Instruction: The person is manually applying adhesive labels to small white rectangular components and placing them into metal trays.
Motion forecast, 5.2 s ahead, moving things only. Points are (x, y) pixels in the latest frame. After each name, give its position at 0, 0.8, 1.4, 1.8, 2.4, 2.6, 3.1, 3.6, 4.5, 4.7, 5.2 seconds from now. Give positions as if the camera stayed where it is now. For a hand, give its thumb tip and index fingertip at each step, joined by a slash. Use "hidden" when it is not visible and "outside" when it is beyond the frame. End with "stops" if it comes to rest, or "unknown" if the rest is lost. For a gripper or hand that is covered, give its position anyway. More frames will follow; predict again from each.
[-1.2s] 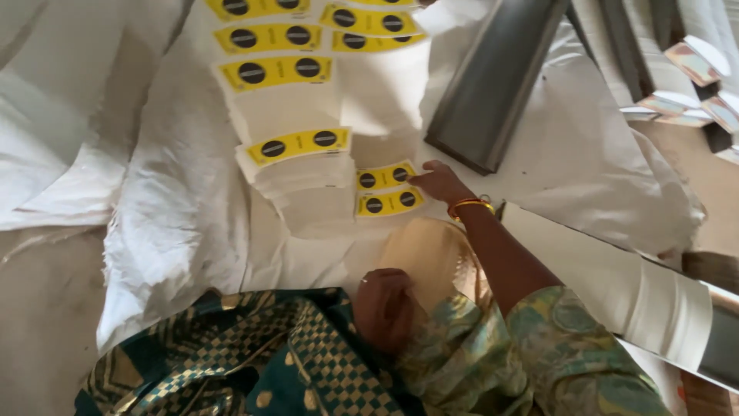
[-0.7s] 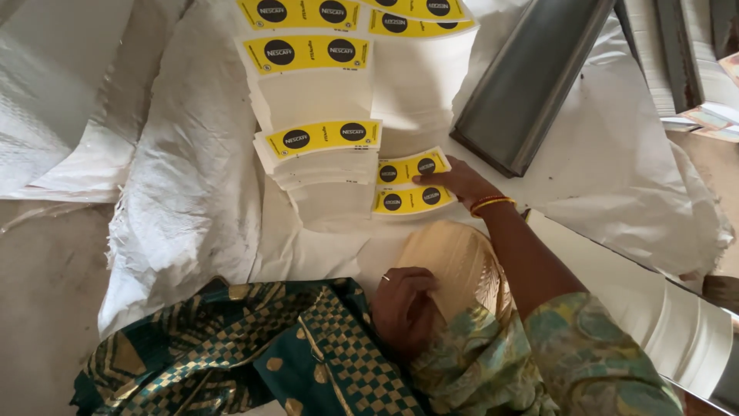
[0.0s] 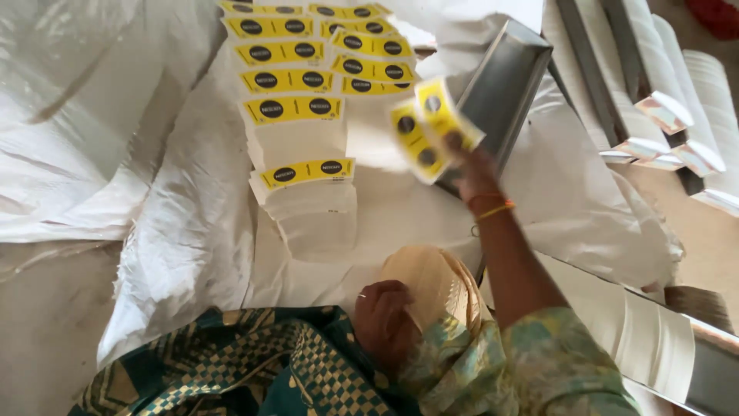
stack of yellow-and-white Nescafe paper labels: (432, 129) (436, 198) (471, 195) (454, 216) (447, 258) (478, 316) (429, 340) (451, 336) (439, 319) (418, 313) (439, 330)
left hand: (401, 316)/(407, 298) (434, 195)/(430, 178) (464, 210)/(457, 173) (408, 187)/(427, 180) (449, 264)/(452, 235) (441, 330)/(463, 284) (429, 349)/(410, 312) (425, 332)/(420, 319) (426, 328)/(429, 301) (426, 326)/(414, 290) (429, 328)/(430, 296)
right hand: (453, 138)/(455, 140) (435, 210)/(442, 194) (461, 210)/(458, 207) (501, 189)/(503, 180) (492, 240)/(504, 206) (473, 340)/(503, 256) (430, 396)/(442, 306) (592, 302)/(612, 246) (466, 356)/(456, 295) (459, 370)/(510, 279) (444, 364)/(442, 291)

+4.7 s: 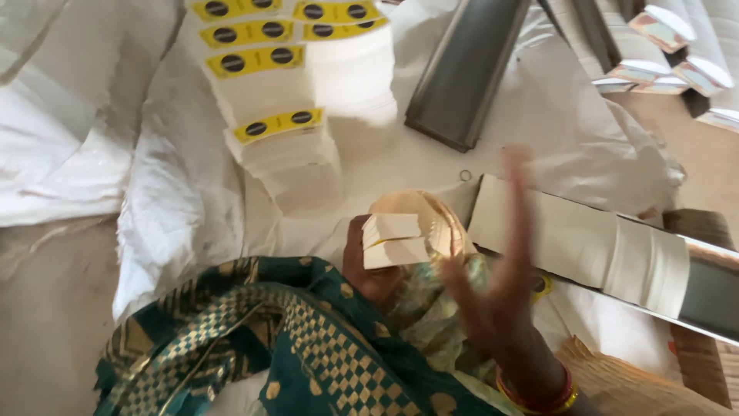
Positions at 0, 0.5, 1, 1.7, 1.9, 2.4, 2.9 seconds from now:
stack of yellow-and-white Nescafe paper labels: (393, 242) (405, 246) (417, 226) (408, 237) (401, 236) (442, 244) (397, 236)
left hand: (401, 252)/(387, 221) (400, 251)/(396, 218) (410, 240)/(405, 205) (411, 256)/(396, 224) (407, 245)/(398, 224) (411, 257)/(419, 220) (370, 250)/(369, 221)
right hand: (413, 269)/(460, 184) (409, 274)/(398, 205) (428, 252)/(421, 207) (406, 268)/(423, 183) (406, 266)/(434, 190) (448, 264)/(438, 207) (427, 262)/(426, 216)

